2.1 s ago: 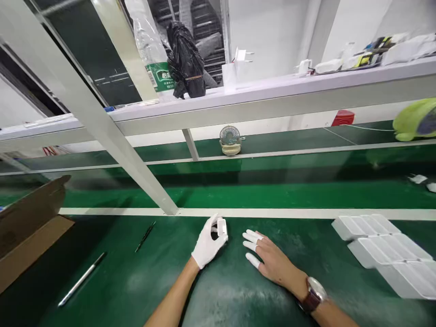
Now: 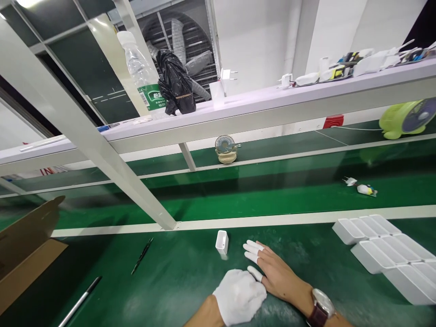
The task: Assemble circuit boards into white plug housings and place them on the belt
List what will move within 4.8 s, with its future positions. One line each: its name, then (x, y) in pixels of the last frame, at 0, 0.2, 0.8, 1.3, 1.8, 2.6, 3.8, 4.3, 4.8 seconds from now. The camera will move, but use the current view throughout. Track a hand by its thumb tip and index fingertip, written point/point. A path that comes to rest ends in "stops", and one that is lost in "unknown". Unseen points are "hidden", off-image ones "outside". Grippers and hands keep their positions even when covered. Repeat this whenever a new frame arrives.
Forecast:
circuit board with wired plug cap: (363, 189) (363, 189) (363, 189) (363, 189) (363, 189) (285, 196) (272, 262) (272, 262) (271, 266)
left hand: (261, 294)/(256, 300) (260, 288)/(257, 295) (252, 273)/(253, 283) (252, 268)/(255, 276) (251, 271)/(256, 271) (250, 270)/(256, 275) unknown
right hand: (256, 268)/(244, 254) (259, 267)/(244, 253) (253, 266)/(242, 251) (253, 263)/(244, 249) (258, 241)/(255, 228) (283, 195)/(287, 190) (299, 272)/(294, 268) (294, 259)/(268, 242) (287, 266)/(264, 252)

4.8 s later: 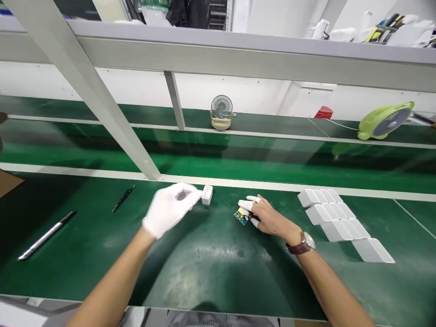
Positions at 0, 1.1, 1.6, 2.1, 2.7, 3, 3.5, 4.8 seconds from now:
white plug housing: (207, 194) (220, 213) (220, 214) (221, 213) (225, 214) stops
circuit board with wired plug cap: (243, 215) (232, 208) (230, 210) (230, 210) (222, 220) (215, 210) (220, 204) (218, 208)
left hand: (198, 197)/(193, 190) (225, 218)/(224, 199) (225, 218)/(226, 202) (226, 217)/(227, 202) (232, 224)/(229, 212) (226, 220)/(225, 207) (222, 212)/(219, 196) (215, 203)/(215, 195)
right hand: (255, 216)/(239, 205) (243, 222)/(240, 204) (240, 223)/(237, 204) (238, 224)/(236, 205) (239, 221)/(236, 206) (235, 222)/(228, 211) (232, 222)/(224, 215) (225, 225)/(219, 216)

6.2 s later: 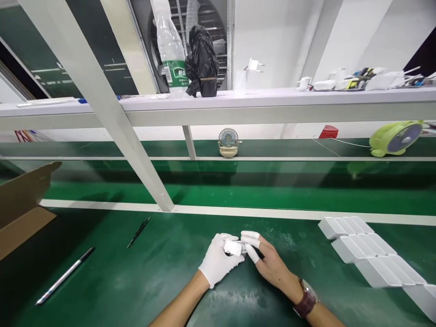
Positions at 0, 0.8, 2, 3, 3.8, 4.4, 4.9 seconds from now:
white plug housing: (233, 248) (210, 192) (160, 177) stops
circuit board with wired plug cap: (226, 247) (204, 190) (148, 178) stops
left hand: (241, 256)/(237, 242) (209, 194)/(205, 192) (240, 229)/(228, 245) (241, 238)/(230, 254) (241, 239)/(232, 256) (244, 255)/(238, 271) (246, 254)/(238, 270)
right hand: (249, 249)/(241, 237) (251, 242)/(243, 239) (249, 253)/(239, 247) (253, 251)/(241, 244) (253, 249)/(240, 238) stops

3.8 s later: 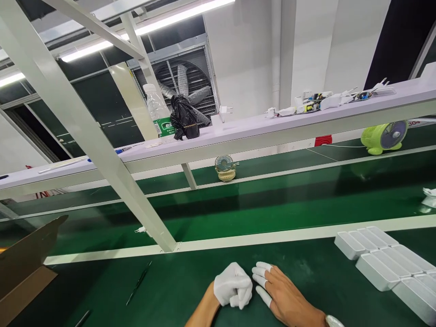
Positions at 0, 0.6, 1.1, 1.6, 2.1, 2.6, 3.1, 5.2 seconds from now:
circuit board with wired plug cap: hidden (393, 191) (393, 191) (393, 191) (393, 191) (393, 191) (393, 191) (315, 206)
left hand: (249, 277)/(243, 302) (254, 298)/(251, 321) (255, 296)/(251, 321) (255, 294)/(252, 321) (252, 295)/(254, 311) (257, 281)/(265, 286) (253, 288)/(261, 292) (253, 284)/(263, 300)
right hand: (268, 288)/(250, 275) (263, 284)/(251, 273) (264, 283)/(251, 272) (264, 281)/(251, 267) (271, 288)/(252, 270) (269, 284)/(249, 266) (276, 292)/(251, 272) (311, 206)/(317, 202)

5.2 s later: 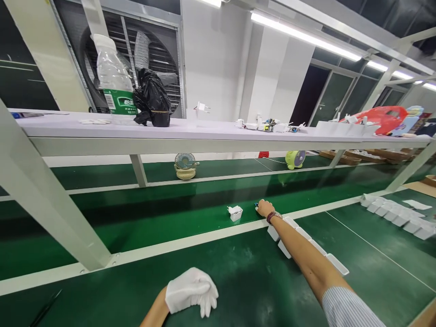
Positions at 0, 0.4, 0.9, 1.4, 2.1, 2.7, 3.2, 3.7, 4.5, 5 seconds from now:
white plug housing: (292, 240) (292, 240) (322, 258) (315, 268) (216, 256) (220, 250) (223, 257) (224, 256) (214, 263) (210, 272)
circuit board with wired plug cap: (260, 207) (239, 234) (239, 260) (239, 260) (235, 264) (232, 265) (232, 268) (231, 267) (228, 267) (222, 280)
left hand: (211, 284)/(218, 298) (213, 281)/(219, 295) (219, 279)/(222, 290) (220, 275)/(224, 276) (205, 265)/(200, 255) (209, 276)/(202, 253) (210, 292)/(209, 259) (205, 278)/(208, 255) (207, 293)/(202, 250) (210, 298)/(212, 256)
right hand: (257, 207)/(260, 204) (242, 240)/(244, 233) (288, 255)/(286, 246) (302, 279)/(298, 282) (235, 277)/(239, 263) (236, 273)/(233, 260) (239, 277)/(233, 256) (238, 276)/(231, 253) (238, 277)/(234, 255) (232, 294)/(227, 268)

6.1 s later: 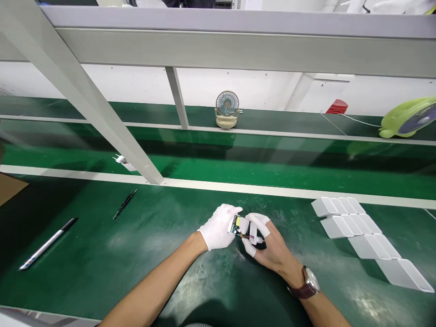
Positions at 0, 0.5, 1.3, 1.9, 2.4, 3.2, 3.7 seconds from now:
white plug housing: (233, 224) (233, 224) (239, 224) (235, 212) (233, 214) (232, 219) (230, 223)
circuit board with wired plug cap: (241, 226) (241, 226) (243, 231) (227, 214) (229, 212) (227, 211) (222, 213)
left hand: (232, 231)/(241, 210) (233, 230)/(241, 211) (240, 235)/(250, 212) (236, 218)/(234, 203) (237, 221)/(229, 196) (219, 200)/(225, 195) (228, 209)/(228, 198)
right hand: (249, 237)/(248, 216) (248, 238)/(247, 217) (242, 236)/(245, 214) (248, 228)/(245, 212) (246, 230)/(237, 218) (240, 227)/(231, 219) (236, 231)/(227, 222)

